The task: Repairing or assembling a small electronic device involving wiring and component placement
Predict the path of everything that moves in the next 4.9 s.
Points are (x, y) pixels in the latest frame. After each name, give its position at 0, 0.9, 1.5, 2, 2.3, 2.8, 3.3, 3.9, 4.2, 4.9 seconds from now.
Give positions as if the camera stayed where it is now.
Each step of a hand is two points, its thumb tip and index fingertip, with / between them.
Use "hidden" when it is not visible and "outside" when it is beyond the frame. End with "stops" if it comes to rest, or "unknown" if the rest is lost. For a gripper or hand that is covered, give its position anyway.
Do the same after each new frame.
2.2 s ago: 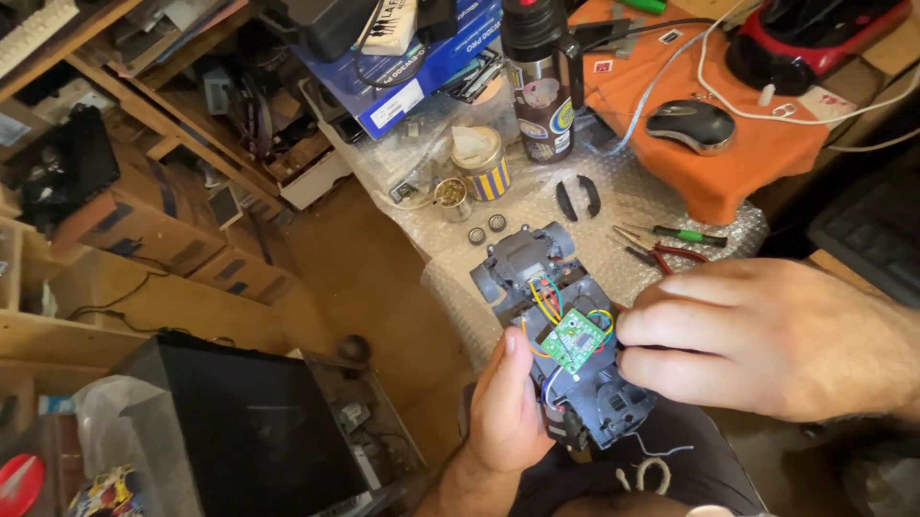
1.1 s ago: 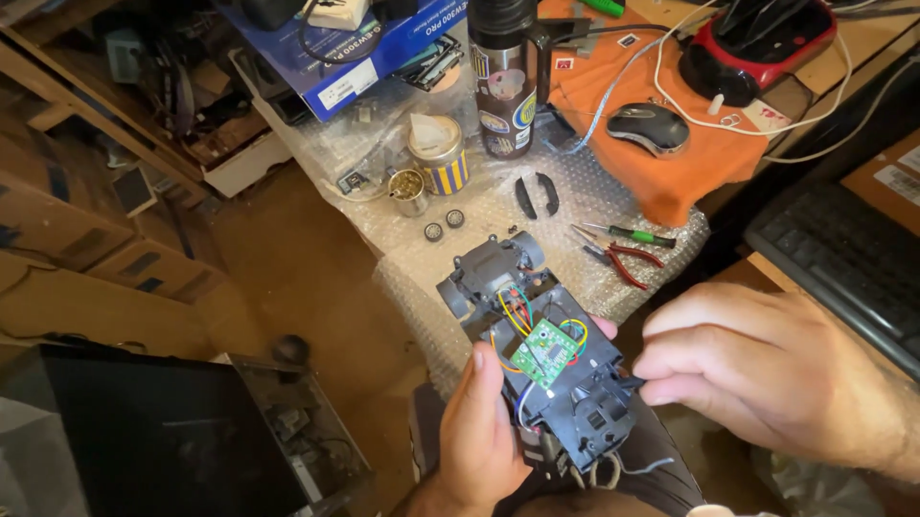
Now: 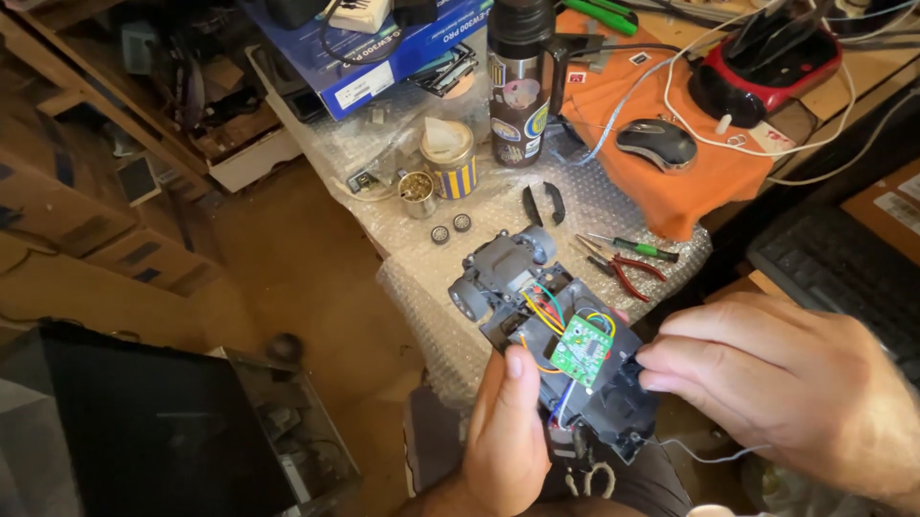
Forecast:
toy car chassis with green circuit board: (558, 342) (565, 344) (555, 340) (561, 340) (571, 334) (573, 331) (563, 329) (568, 329) (569, 328) (568, 337)
left hand: (518, 349)/(573, 311) (535, 365)/(539, 312) (510, 348)/(552, 307) (503, 330)/(570, 297) (514, 322)/(606, 305) (513, 319)/(595, 296) (513, 325)/(592, 299) (522, 339)/(563, 317) (522, 333)/(561, 302) (522, 349)/(581, 340)
right hand: (651, 387)/(646, 359) (652, 381)/(654, 350) (664, 381)/(651, 348) (660, 356)/(648, 365) (676, 346)/(647, 360) (684, 350)/(649, 351) (677, 355)/(643, 341) (664, 364)/(652, 339) (665, 356)/(647, 339) (698, 384)/(678, 359)

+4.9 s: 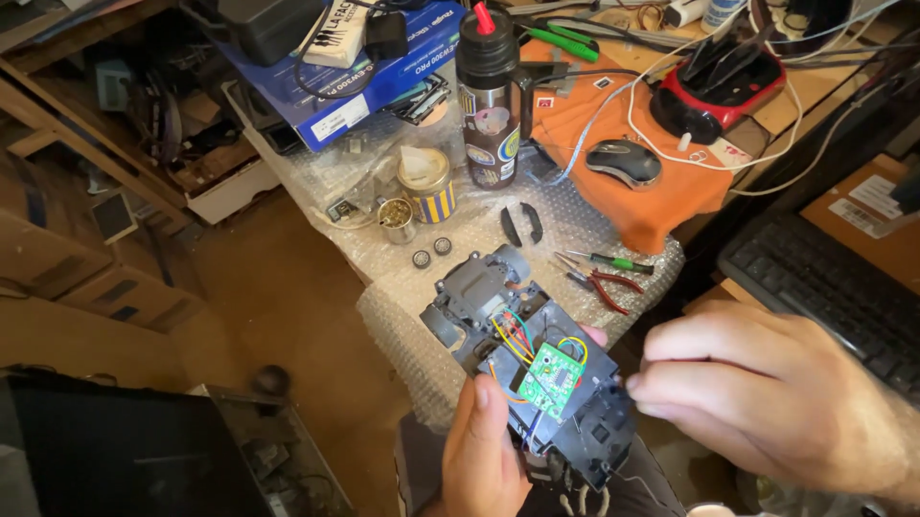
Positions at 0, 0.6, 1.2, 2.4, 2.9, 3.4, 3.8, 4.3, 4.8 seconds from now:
toy car chassis with green circuit board: (535, 368) (536, 366) (537, 369) (517, 351) (515, 355) (519, 354) (523, 356) (511, 352) (509, 353)
left hand: (490, 383)/(548, 370) (501, 393)/(568, 334) (503, 390)/(568, 328) (478, 367)/(541, 322) (482, 365)/(543, 321) (485, 363)/(509, 312) (491, 365)/(517, 319) (476, 360)/(511, 311) (468, 359)/(514, 327)
right hand: (661, 408)/(641, 384) (673, 498)/(641, 432) (648, 419)/(630, 393) (621, 386)/(602, 370) (612, 388)/(601, 371) (607, 385)/(597, 370) (612, 378)/(603, 370) (589, 378)/(584, 367) (591, 385)/(582, 364)

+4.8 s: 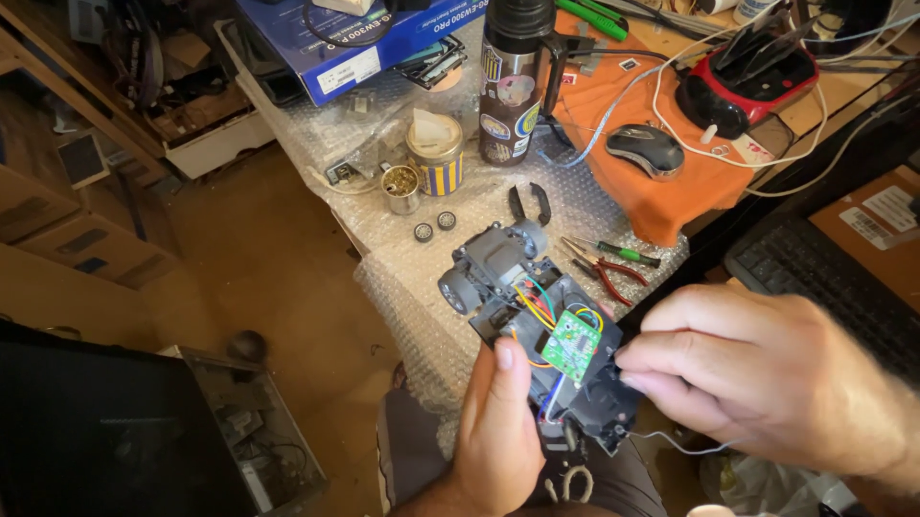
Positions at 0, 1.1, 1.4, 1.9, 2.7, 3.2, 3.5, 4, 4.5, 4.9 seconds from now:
left hand: (505, 341)/(550, 310) (493, 313)/(567, 282) (493, 308)/(577, 281) (494, 313)/(576, 280) (499, 317)/(582, 287) (500, 313)/(583, 280) (505, 312)/(586, 281) (503, 314)/(591, 288) (499, 313)/(596, 303) (505, 313)/(595, 293)
right hand: (636, 378)/(627, 356) (645, 362)/(658, 354) (642, 367)/(643, 355) (637, 367)/(649, 360) (643, 383)/(631, 368) (627, 372)/(622, 361) (635, 374)/(622, 366) (637, 385)/(629, 368) (640, 368)/(625, 376) (654, 376)/(618, 372)

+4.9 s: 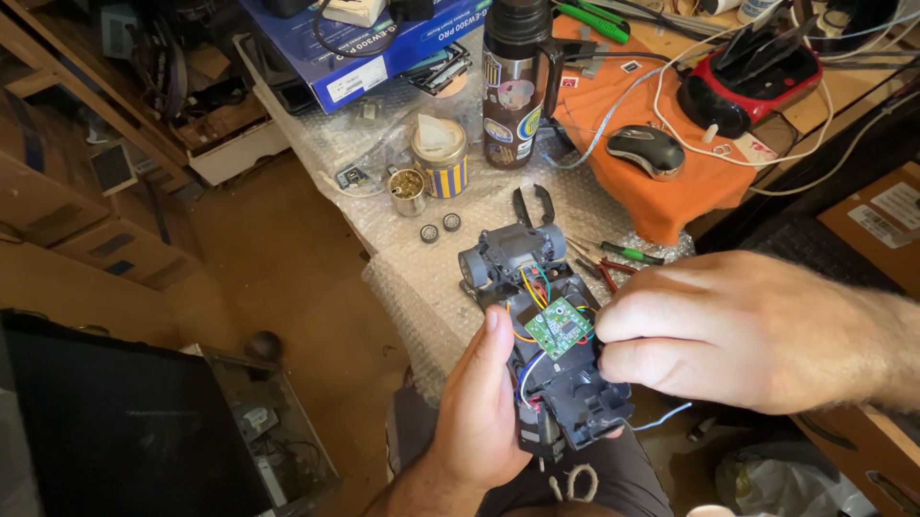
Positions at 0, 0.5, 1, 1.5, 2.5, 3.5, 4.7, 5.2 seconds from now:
left hand: (501, 309)/(590, 290) (498, 310)/(589, 292) (496, 309)/(584, 292) (498, 310)/(586, 293) (497, 312)/(589, 295) (483, 312)/(561, 294) (495, 348)/(532, 296) (504, 351)/(540, 317)
right hand: (640, 368)/(607, 365) (636, 362)/(614, 366) (636, 365)/(619, 362) (624, 356)/(614, 364) (621, 351)/(604, 359) (625, 376)/(623, 351) (627, 381)/(627, 349) (646, 390)/(630, 366)

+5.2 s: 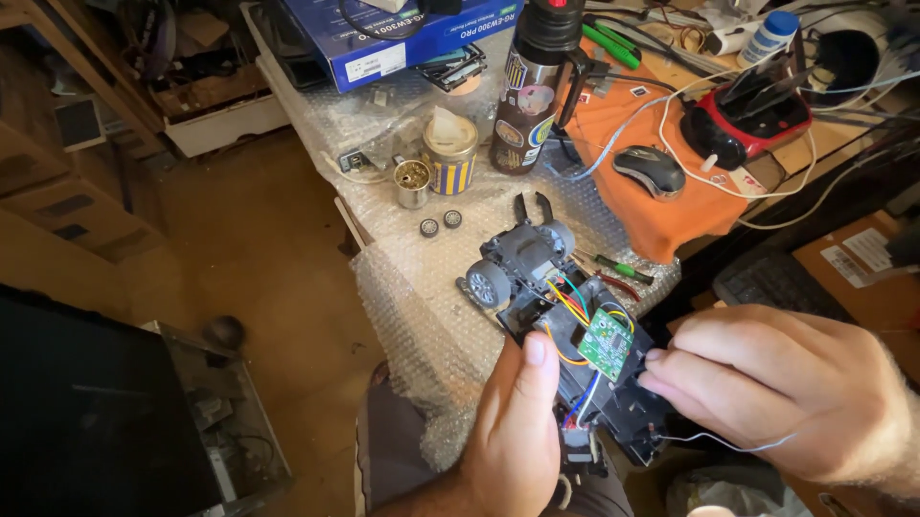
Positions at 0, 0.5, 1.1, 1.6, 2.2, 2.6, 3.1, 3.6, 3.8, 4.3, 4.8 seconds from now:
toy car chassis with green circuit board: (574, 339) (577, 345) (569, 338) (563, 341) (553, 339) (583, 336) (606, 323) (604, 322) (626, 328) (598, 312) (603, 272)
left hand: (539, 342)/(567, 314) (548, 351)/(567, 307) (536, 343)/(571, 312) (521, 346)/(550, 291) (491, 314)/(595, 301) (525, 299)/(644, 318) (546, 285)/(657, 301) (544, 286)/(654, 298) (560, 311)/(678, 302) (578, 349)/(608, 276) (576, 328)/(579, 265)
right hand: (671, 391)/(658, 367) (660, 387)/(664, 364) (649, 386)/(651, 364) (635, 389)/(652, 354) (707, 404)/(705, 355) (709, 426)/(697, 382) (728, 418)/(717, 377) (725, 412)/(712, 370) (716, 410)/(697, 363) (716, 385)/(691, 310) (766, 313)/(707, 250)

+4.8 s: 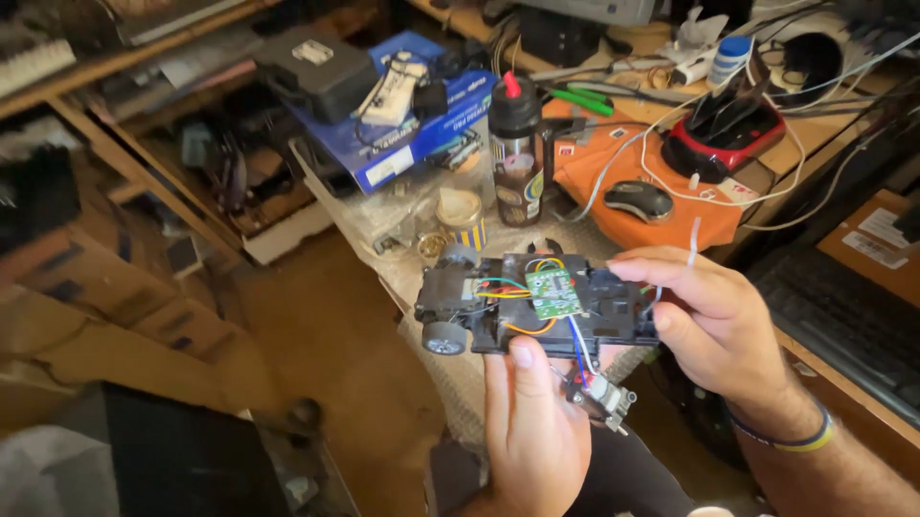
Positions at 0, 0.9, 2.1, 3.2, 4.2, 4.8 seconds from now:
toy car chassis with green circuit board: (535, 302) (549, 314) (554, 339) (564, 335) (564, 334) (551, 341)
left hand: (518, 347)/(524, 299) (517, 356)/(557, 285) (498, 329)/(582, 306) (511, 324)/(580, 298) (513, 324)/(578, 303) (508, 333)/(579, 311)
right hand: (652, 311)/(617, 270) (668, 368)/(639, 295) (624, 446)/(649, 368) (644, 436)/(622, 351) (643, 434)/(636, 329) (635, 431)/(639, 346)

